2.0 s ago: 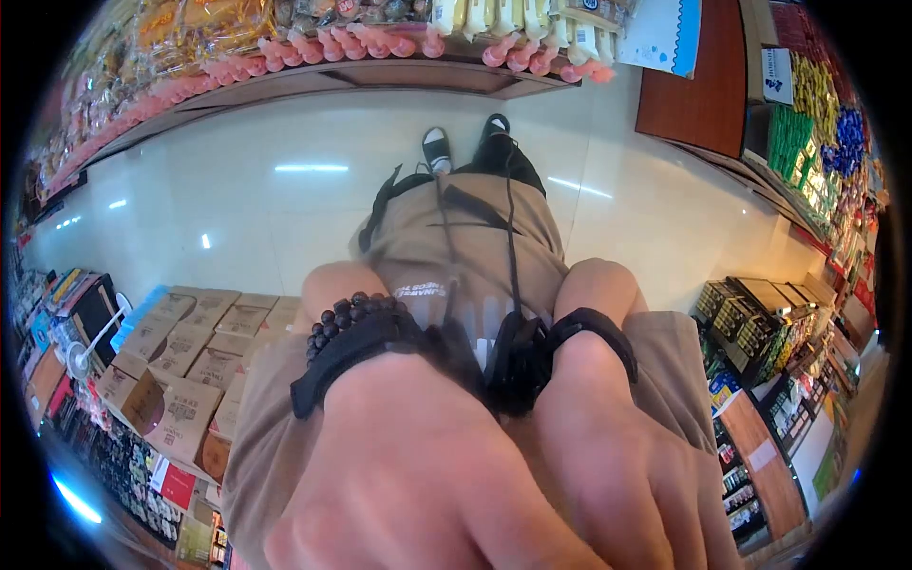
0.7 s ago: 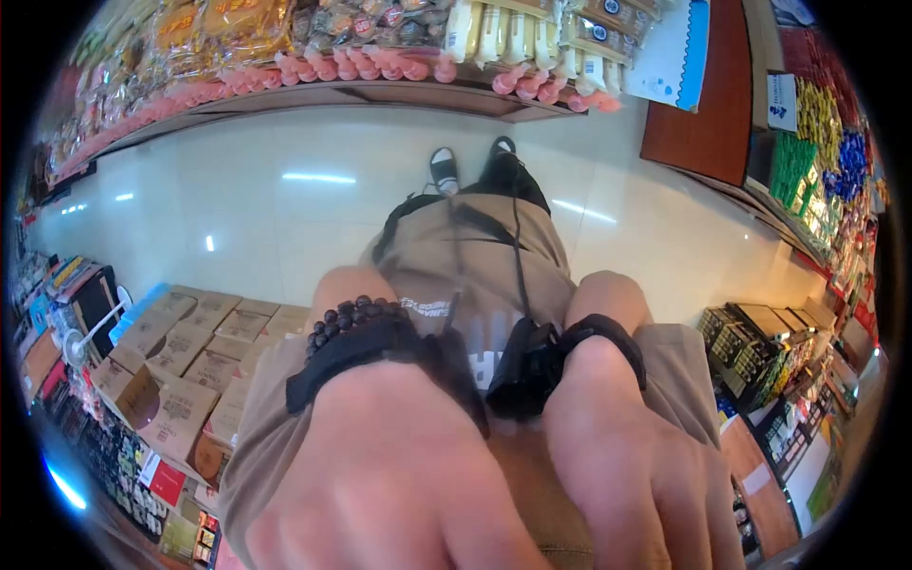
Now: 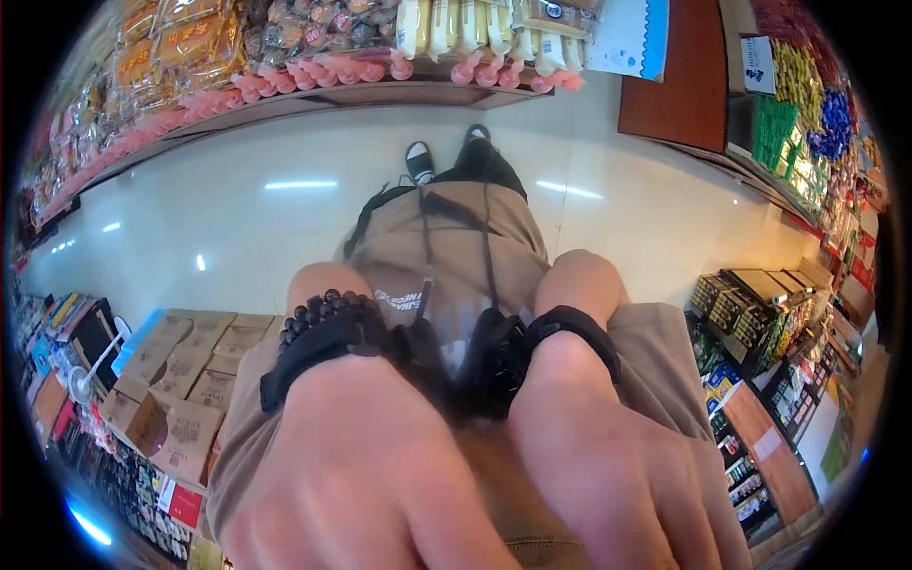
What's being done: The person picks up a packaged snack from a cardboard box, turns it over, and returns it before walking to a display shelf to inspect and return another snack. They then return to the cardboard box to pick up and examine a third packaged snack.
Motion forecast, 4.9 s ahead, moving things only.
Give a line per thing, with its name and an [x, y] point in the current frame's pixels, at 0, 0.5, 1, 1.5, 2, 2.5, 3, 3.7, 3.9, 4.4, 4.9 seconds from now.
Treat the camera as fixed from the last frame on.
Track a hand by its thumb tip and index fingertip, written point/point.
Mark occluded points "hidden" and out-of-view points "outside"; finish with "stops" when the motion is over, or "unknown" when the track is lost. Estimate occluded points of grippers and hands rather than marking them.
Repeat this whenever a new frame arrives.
clear-wrapped brown cake bar with blue round logo: [559, 11] [559, 11] [559, 11] [559, 11] [559, 11] [559, 11] [559, 11] [559, 11] [559, 11] outside [558, 35]
right hand: [668, 566]/outside [635, 544]/outside outside unknown

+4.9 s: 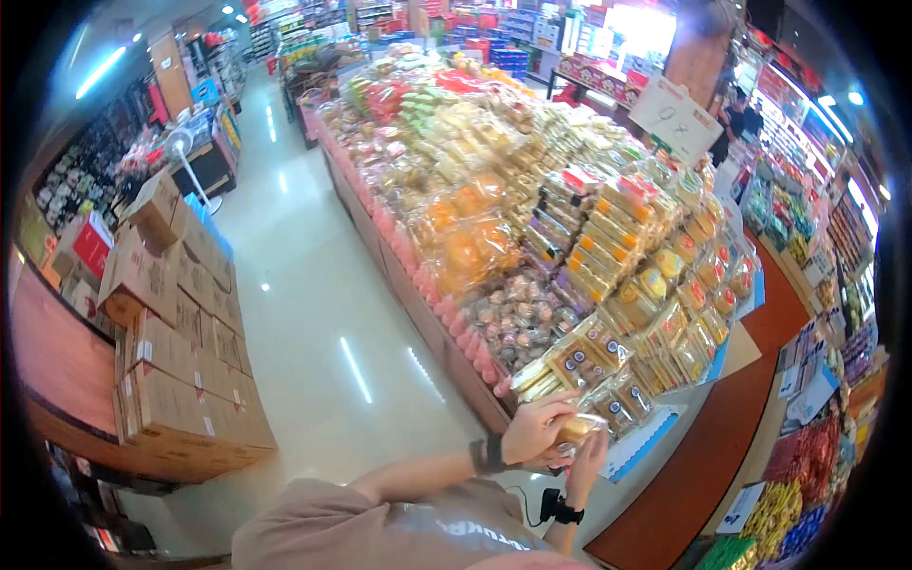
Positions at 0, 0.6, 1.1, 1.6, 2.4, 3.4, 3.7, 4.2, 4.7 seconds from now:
clear-wrapped brown cake bar with blue round logo: [581, 427] [347, 443] [274, 516] [239, 556] outside outside stops
left hand: [564, 417]/[571, 409] [307, 469]/[303, 466] [239, 544]/[238, 539] outside outside unknown
right hand: [586, 435]/[596, 422] [336, 499]/[336, 460] [276, 539]/[261, 515] [225, 552]/[214, 542] outside unknown

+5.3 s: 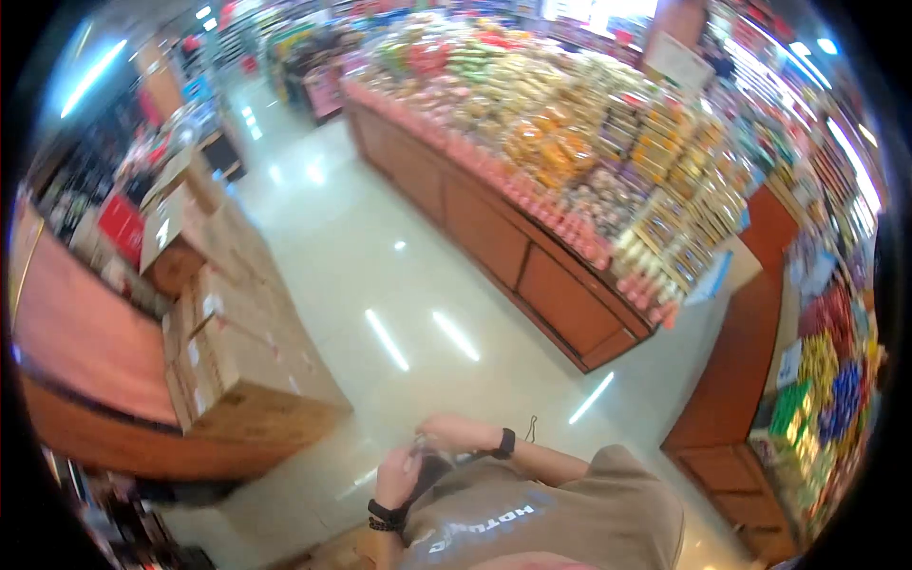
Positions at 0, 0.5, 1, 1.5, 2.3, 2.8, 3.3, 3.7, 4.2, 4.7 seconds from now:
clear-wrapped brown cake bar with blue round logo: hidden [690, 259] [690, 259] [690, 259] [696, 260] [688, 260] [667, 293] [642, 352] [546, 425] [475, 471]
left hand: [419, 455]/[417, 448] [479, 338]/[480, 331] [563, 283]/[566, 281] [651, 269]/[659, 265] [698, 245]/[708, 239] [687, 240]/[693, 241] [662, 266]/[681, 272] [640, 320]/[658, 339] [552, 396]/[566, 416] [494, 445]/[495, 477]
right hand: [426, 442]/[418, 431] [538, 373]/[537, 365] [584, 304]/[589, 298] [664, 278]/[674, 273] [706, 255]/[717, 260] [703, 251]/[714, 255] [693, 282]/[708, 294] [669, 343]/[684, 366] [561, 437]/[560, 470] [456, 489]/[443, 512]

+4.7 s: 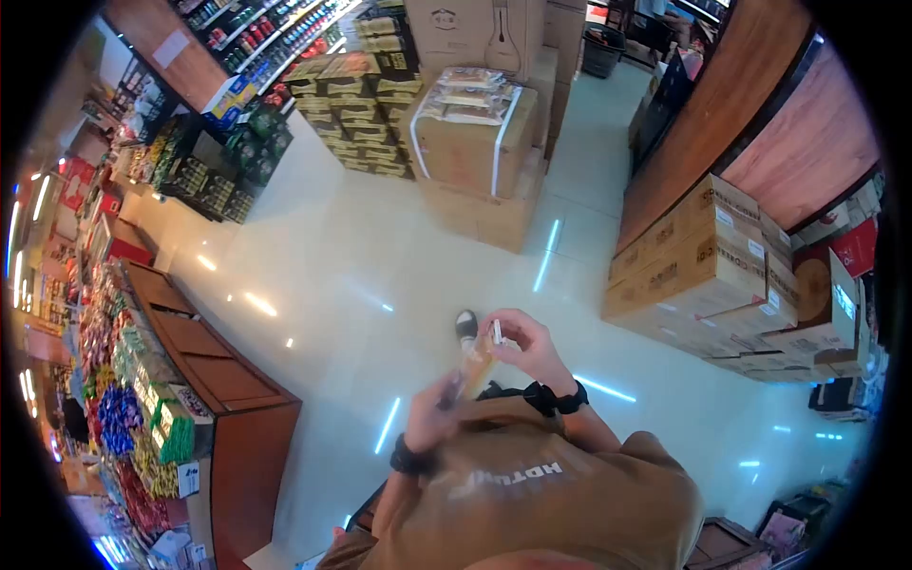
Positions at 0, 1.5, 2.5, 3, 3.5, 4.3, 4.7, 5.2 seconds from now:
clear-wrapped brown cake bar with blue round logo: [477, 365] [462, 119] [467, 110] stops
left hand: [474, 405]/[457, 372] [434, 96]/[442, 77] [437, 119]/[428, 93] [406, 187]/[396, 175] [386, 301]/[370, 301] [394, 465]/[387, 474] [378, 510]/[373, 518] [375, 543]/[371, 548]
right hand: [490, 353]/[488, 319] [476, 92]/[484, 80] [475, 84]/[481, 67] [396, 101]/[392, 96] [338, 252]/[327, 251] [359, 479]/[354, 487] [352, 522]/[350, 528] [353, 548]/[351, 553]

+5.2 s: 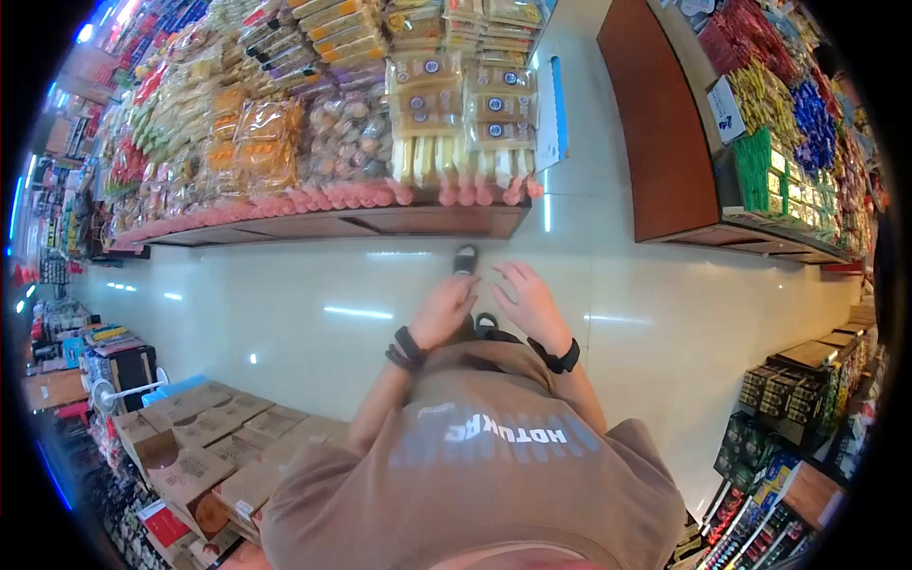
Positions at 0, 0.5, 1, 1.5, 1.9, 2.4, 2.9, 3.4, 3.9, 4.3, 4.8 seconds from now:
left hand: [473, 300]/[476, 281] [461, 170]/[466, 150] [473, 139]/[476, 117] [523, 211]/[532, 208] [569, 299]/[574, 299] [570, 462]/[580, 466] [556, 530]/[557, 534] [569, 564]/[568, 566] outside outside outside
right hand: [495, 288]/[496, 269] [496, 160]/[511, 133] [504, 137]/[525, 115] [529, 215]/[533, 206] [567, 298]/[573, 293] [577, 463]/[580, 458] [526, 529]/[529, 528] outside outside outside outside

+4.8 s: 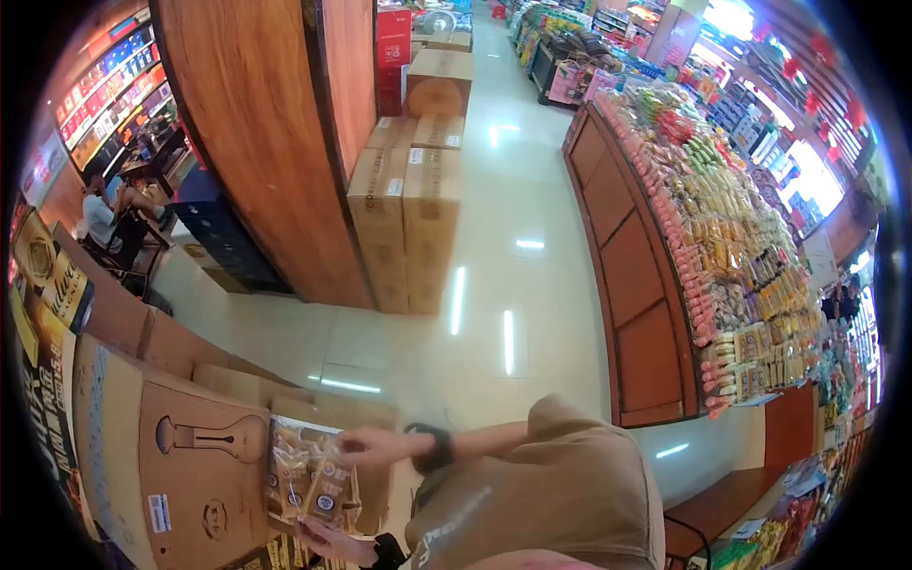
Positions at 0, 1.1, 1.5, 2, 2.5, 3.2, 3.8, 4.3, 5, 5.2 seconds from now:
clear-wrapped brown cake bar with blue round logo: [328, 492] [527, 402] [607, 394] [652, 397] [686, 358] [714, 351] [730, 348] [736, 350] [745, 348] [745, 348]
left hand: [302, 519]/[295, 516] [503, 411]/[497, 392] [589, 392]/[586, 374] [639, 372]/[641, 360] [681, 329]/[681, 327] [710, 325]/[710, 325] [724, 327]/[724, 327] [731, 333]/[730, 333] [740, 335]/[737, 332] [743, 354]/[739, 354]
right hand: [341, 461]/[340, 455] [585, 404]/[581, 402] [652, 401]/[648, 400] [682, 412]/[677, 414] [704, 376]/[701, 379] [724, 371]/[721, 373] [737, 366]/[734, 368] [740, 361]/[742, 367] [729, 349]/[732, 354] [706, 364]/[705, 369]

